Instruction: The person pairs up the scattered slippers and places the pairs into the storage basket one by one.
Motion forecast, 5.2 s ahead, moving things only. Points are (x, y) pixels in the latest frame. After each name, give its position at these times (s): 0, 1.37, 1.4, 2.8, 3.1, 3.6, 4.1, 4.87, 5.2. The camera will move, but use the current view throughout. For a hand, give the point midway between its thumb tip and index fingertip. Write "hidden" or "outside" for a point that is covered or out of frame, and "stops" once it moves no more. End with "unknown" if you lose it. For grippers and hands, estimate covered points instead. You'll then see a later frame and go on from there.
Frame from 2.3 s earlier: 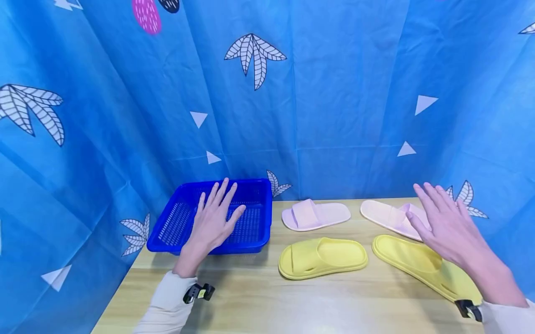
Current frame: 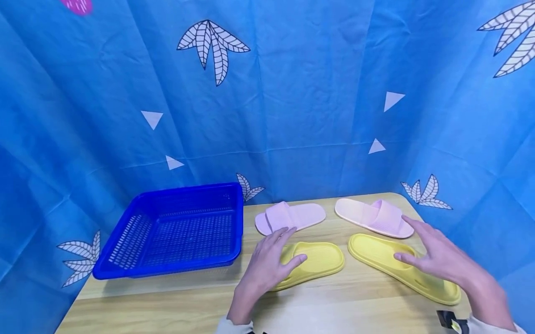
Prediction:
yellow slipper: (304, 263) (304, 263) (304, 263) (303, 262) (303, 260) (301, 249) (306, 245) (284, 223) (282, 217)
yellow slipper: (400, 264) (400, 264) (400, 264) (400, 264) (399, 259) (400, 244) (395, 233) (396, 215) (396, 214)
left hand: (298, 242) (293, 265) (294, 265) (293, 264) (292, 261) (288, 254) (292, 249) (270, 228) (266, 222)
right hand: (397, 235) (400, 261) (399, 261) (401, 262) (401, 259) (402, 246) (401, 236) (407, 220) (407, 219)

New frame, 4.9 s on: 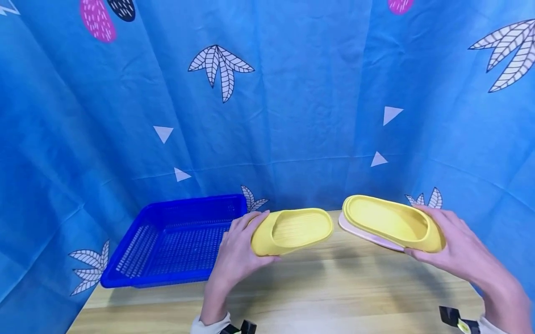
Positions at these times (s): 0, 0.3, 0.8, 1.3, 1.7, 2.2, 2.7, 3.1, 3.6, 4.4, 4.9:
yellow slipper: (397, 225) (396, 224) (393, 223) (375, 228) (367, 237) (363, 242) (362, 239) (355, 236) (350, 232) (341, 235) (338, 235)
right hand: (409, 230) (408, 229) (407, 229) (386, 234) (379, 242) (378, 246) (379, 243) (371, 239) (369, 234) (359, 240) (354, 239)

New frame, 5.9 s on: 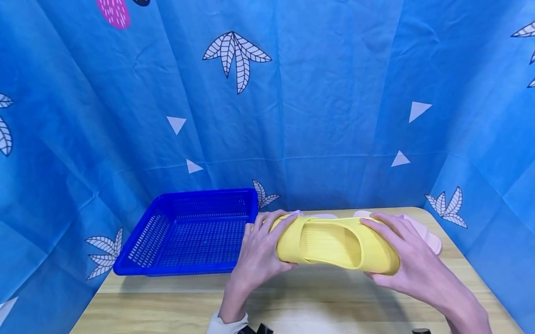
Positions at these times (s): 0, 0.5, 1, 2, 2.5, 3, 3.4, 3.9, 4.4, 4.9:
yellow slipper: (345, 244) (343, 242) (343, 242) (341, 243) (337, 245) (337, 245) (334, 246) (332, 244) (327, 245) (326, 244)
left hand: (296, 241) (295, 240) (295, 240) (300, 240) (301, 241) (304, 243) (304, 243) (305, 243) (298, 248) (271, 239)
right hand: (363, 249) (357, 247) (357, 247) (353, 246) (346, 249) (344, 249) (340, 250) (340, 248) (335, 250) (335, 248)

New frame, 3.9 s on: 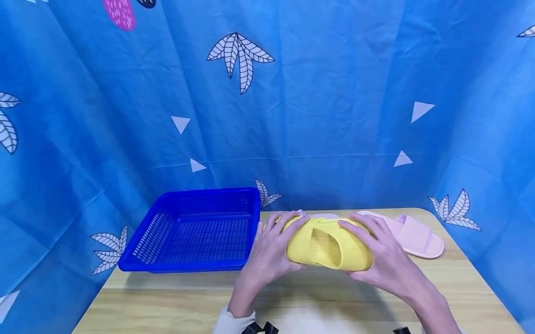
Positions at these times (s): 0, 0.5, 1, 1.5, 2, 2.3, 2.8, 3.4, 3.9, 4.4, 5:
yellow slipper: (303, 241) (297, 242) (295, 241) (291, 241) (290, 243) (289, 242) (290, 244) (290, 243) (293, 244) (284, 238) (263, 225)
yellow slipper: (333, 245) (327, 246) (327, 244) (325, 245) (324, 247) (323, 247) (324, 248) (323, 248) (327, 249) (317, 244) (292, 228)
left hand: (306, 244) (298, 248) (272, 239) (235, 241) (204, 247) (188, 252) (175, 258) stops
right hand: (341, 249) (335, 251) (336, 249) (334, 250) (333, 250) (334, 251) (334, 252) (334, 252) (337, 254) (326, 248) (302, 234)

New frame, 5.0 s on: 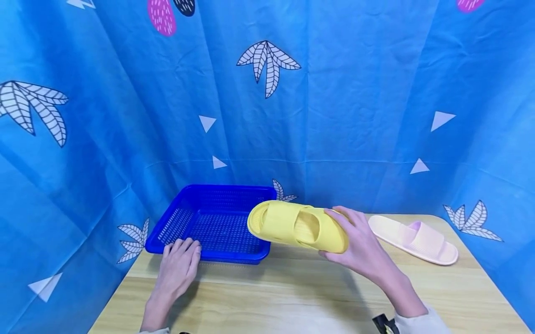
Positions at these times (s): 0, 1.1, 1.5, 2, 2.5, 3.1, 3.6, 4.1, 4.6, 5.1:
yellow slipper: (283, 223) (230, 210) (218, 210) (206, 217) (204, 231) (197, 237) (197, 238) (198, 237) (198, 239) (202, 240)
yellow slipper: (311, 227) (251, 212) (237, 210) (224, 216) (223, 228) (217, 235) (217, 238) (219, 238) (221, 239) (229, 241)
right hand: (321, 234) (260, 214) (247, 210) (233, 215) (227, 227) (223, 236) (225, 244) (227, 240) (230, 232) (236, 232)

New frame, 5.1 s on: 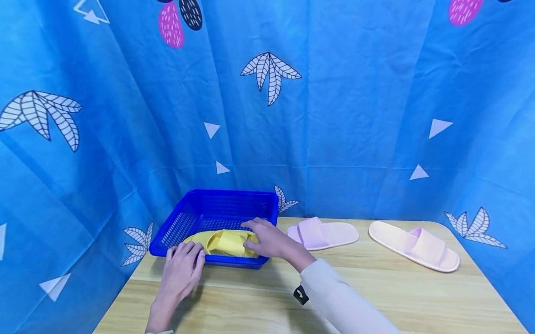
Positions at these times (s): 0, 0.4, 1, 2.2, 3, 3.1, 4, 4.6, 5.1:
left hand: (199, 254) (208, 251) (229, 241) (284, 220) (312, 216) (313, 216) (321, 217) (323, 223) (321, 228)
right hand: (239, 235) (243, 234) (270, 230) (340, 226) (381, 220) (386, 220) (412, 223) (410, 235) (415, 243)

